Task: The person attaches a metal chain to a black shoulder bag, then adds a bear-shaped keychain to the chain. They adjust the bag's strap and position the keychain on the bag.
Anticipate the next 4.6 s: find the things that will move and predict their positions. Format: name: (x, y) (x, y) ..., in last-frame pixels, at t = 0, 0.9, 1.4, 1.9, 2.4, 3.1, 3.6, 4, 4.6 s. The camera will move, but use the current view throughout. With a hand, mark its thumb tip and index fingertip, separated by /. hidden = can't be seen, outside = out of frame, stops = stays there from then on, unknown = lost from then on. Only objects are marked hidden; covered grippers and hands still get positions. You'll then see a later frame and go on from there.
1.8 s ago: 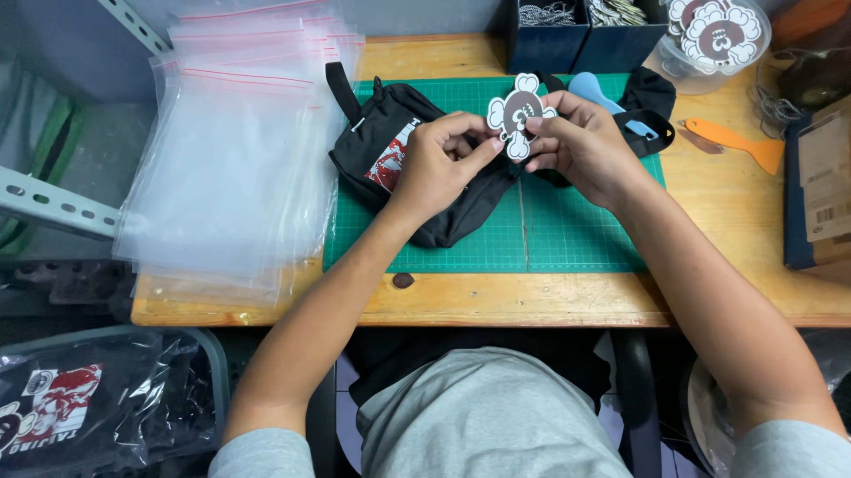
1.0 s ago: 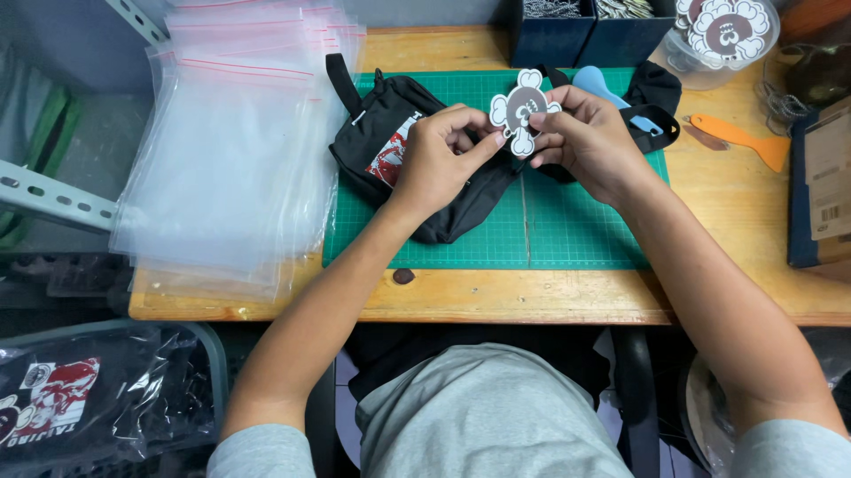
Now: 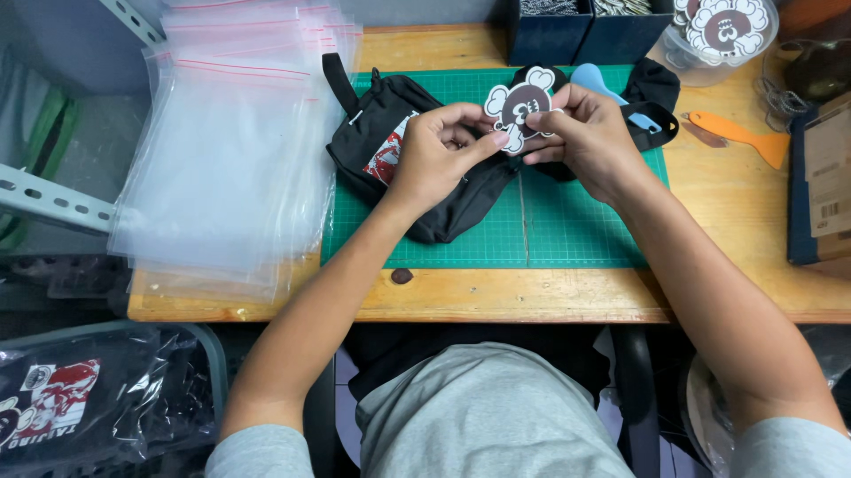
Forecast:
small metal chain: hidden hidden hidden (466, 170) (480, 140) (487, 141) (474, 146) (482, 138) (495, 122)
left hand: (506, 137)/(495, 124) (496, 133)/(485, 102) (491, 119)/(486, 95) (490, 120)/(486, 98) (480, 111)/(481, 107) (491, 121)/(494, 117) (486, 110)/(483, 108) (499, 125)/(486, 103) (489, 117)/(484, 120)
right hand: (527, 118)/(547, 116) (521, 121)/(544, 119) (524, 118)/(546, 115) (490, 134)/(496, 124) (511, 130)/(518, 134) (513, 137)/(522, 139) (542, 132)/(508, 123) (524, 111)/(543, 145) (533, 111)/(537, 136)

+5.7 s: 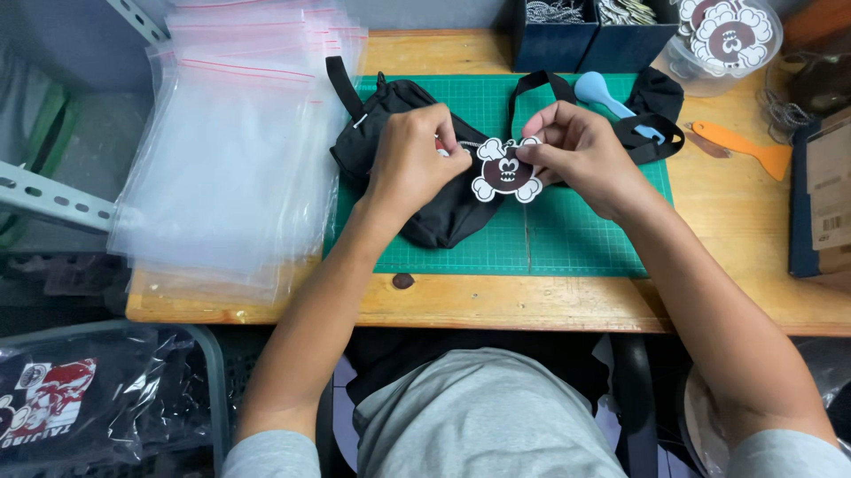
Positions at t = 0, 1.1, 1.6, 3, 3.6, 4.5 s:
brown and white skull-and-crossbones tag: (507, 170) (468, 181) (472, 182) (483, 178) (484, 178) (490, 175)
small metal chain: (468, 143) (485, 148) (496, 157) (510, 134) (512, 137) (514, 147)
left hand: (458, 149)/(444, 150) (481, 139)/(471, 138) (498, 155)/(488, 148) (505, 140)/(506, 139) (510, 144)/(506, 145) (511, 157)/(528, 131)
right hand: (524, 153)/(527, 135) (495, 174)/(498, 144) (501, 160)/(501, 152) (517, 137)/(509, 120) (516, 138)/(507, 129) (519, 132)/(521, 132)

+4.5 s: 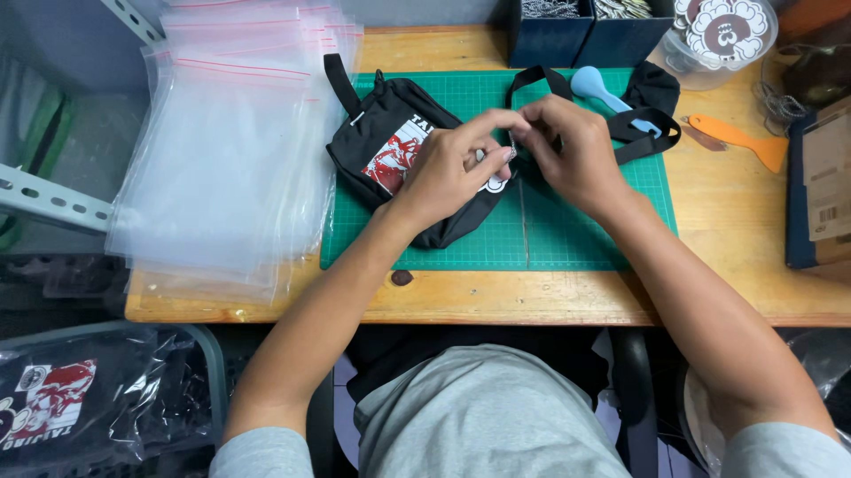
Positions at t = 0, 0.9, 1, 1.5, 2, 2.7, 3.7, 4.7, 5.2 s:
brown and white skull-and-crossbones tag: (488, 170) (492, 160) (498, 157) (501, 150) (492, 160) stops
small metal chain: (512, 142) (510, 125) (513, 124) (514, 126) (507, 139) (504, 134) (514, 132) (499, 136) (499, 130)
left hand: (509, 152)/(526, 125) (497, 134)/(509, 118) (497, 141)/(515, 118) (497, 152)/(526, 127) (497, 139)/(502, 140) (493, 136)/(498, 138) (497, 148)/(515, 128) (490, 135)/(484, 152) (492, 131)/(487, 132)
right hand: (517, 127)/(519, 126) (520, 129)/(520, 132) (523, 126)/(523, 131) (522, 128)/(520, 127) (513, 141)/(514, 143) (512, 132)/(511, 140) (523, 125)/(519, 133) (508, 140)/(502, 144) (501, 144)/(504, 130)

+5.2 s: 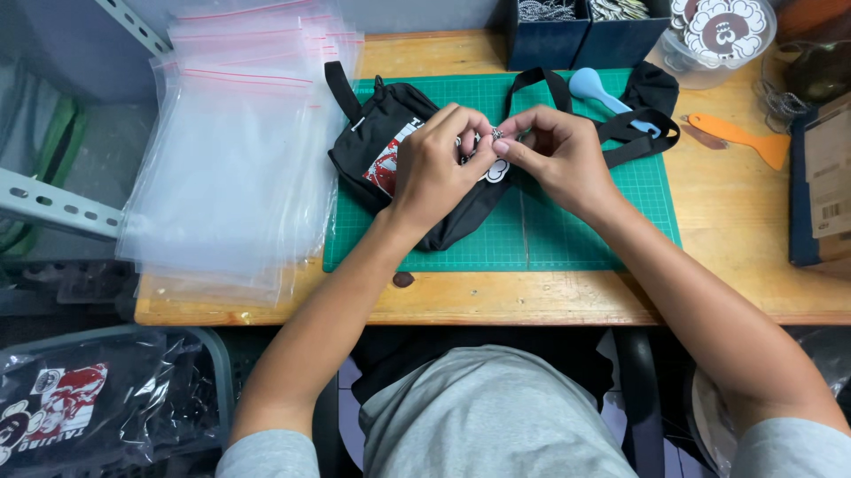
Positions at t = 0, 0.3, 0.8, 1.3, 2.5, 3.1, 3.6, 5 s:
black pouch bag with red print: (415, 165) (415, 165) (415, 165) (415, 165) (415, 165) (415, 165) (419, 174) (462, 176)
brown and white skull-and-crossbones tag: (489, 161) (488, 160) (481, 166) (484, 162) (482, 159) (476, 155) (458, 165) (500, 165)
left hand: (487, 135)/(482, 136) (487, 139)/(489, 136) (486, 137)/(489, 130) (484, 144)/(488, 138) (494, 140)/(497, 126) (473, 118)/(466, 124) (436, 149)/(450, 125) (402, 140)/(406, 114)
right hand: (498, 148)/(500, 134) (493, 149)/(498, 123) (496, 145)/(497, 143) (498, 138)/(499, 145) (499, 138)/(497, 139) (500, 144)/(496, 137) (492, 154)/(479, 134) (533, 130)/(523, 115)

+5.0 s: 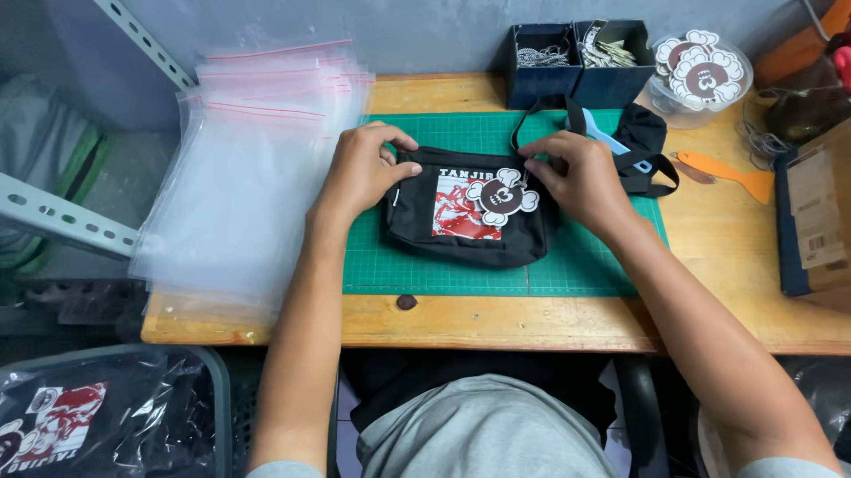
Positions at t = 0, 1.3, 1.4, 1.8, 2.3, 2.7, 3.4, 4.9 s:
black pouch bag with red print: (465, 206) (491, 198) (493, 195) (493, 182) (489, 186) (489, 196) (475, 205) (517, 179)
brown and white skull-and-crossbones tag: (501, 197) (540, 163) (546, 158) (529, 139) (524, 138) (523, 135) stops
left hand: (409, 172)/(413, 148) (413, 122)/(418, 151) (415, 119)/(415, 149) (413, 105)/(406, 146) (426, 122)/(425, 149) (432, 132)/(432, 145) (418, 236)/(394, 231) (433, 168)/(434, 170)
right hand: (532, 165)/(522, 151) (561, 122)/(556, 153) (572, 116)/(559, 150) (567, 107)/(538, 134) (576, 115)/(553, 117) (564, 118)/(534, 126) (531, 144)/(531, 105) (462, 175)/(466, 176)

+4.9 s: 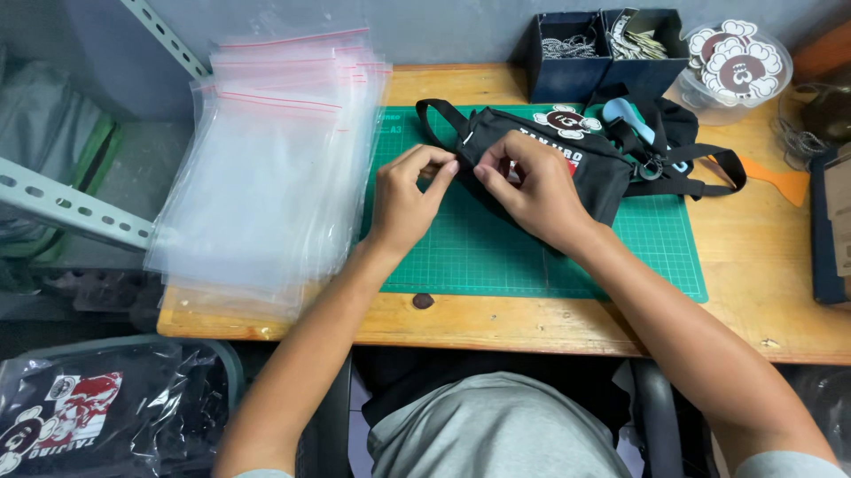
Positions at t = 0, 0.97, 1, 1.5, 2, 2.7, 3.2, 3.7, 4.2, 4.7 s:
black pouch bag with red print: (543, 175) (519, 183) (520, 183) (506, 173) (482, 167) (478, 156) (475, 148) (480, 135) (452, 142) (447, 157)
left hand: (454, 162)/(455, 163) (433, 166)/(427, 166) (433, 166)/(427, 166) (425, 162)/(417, 161) (387, 156)/(384, 137) (467, 196)/(481, 191) (493, 215)/(494, 202) (504, 184)/(499, 178) (504, 181)/(489, 178) (512, 196)/(511, 193)
right hand: (484, 169)/(488, 170) (482, 199)/(487, 192) (481, 198)/(487, 194) (495, 174)/(499, 168) (531, 197)/(524, 179) (563, 157)/(548, 155) (515, 199)/(520, 196) (518, 204)/(525, 200) (511, 203)/(506, 208) (511, 210)/(532, 216)

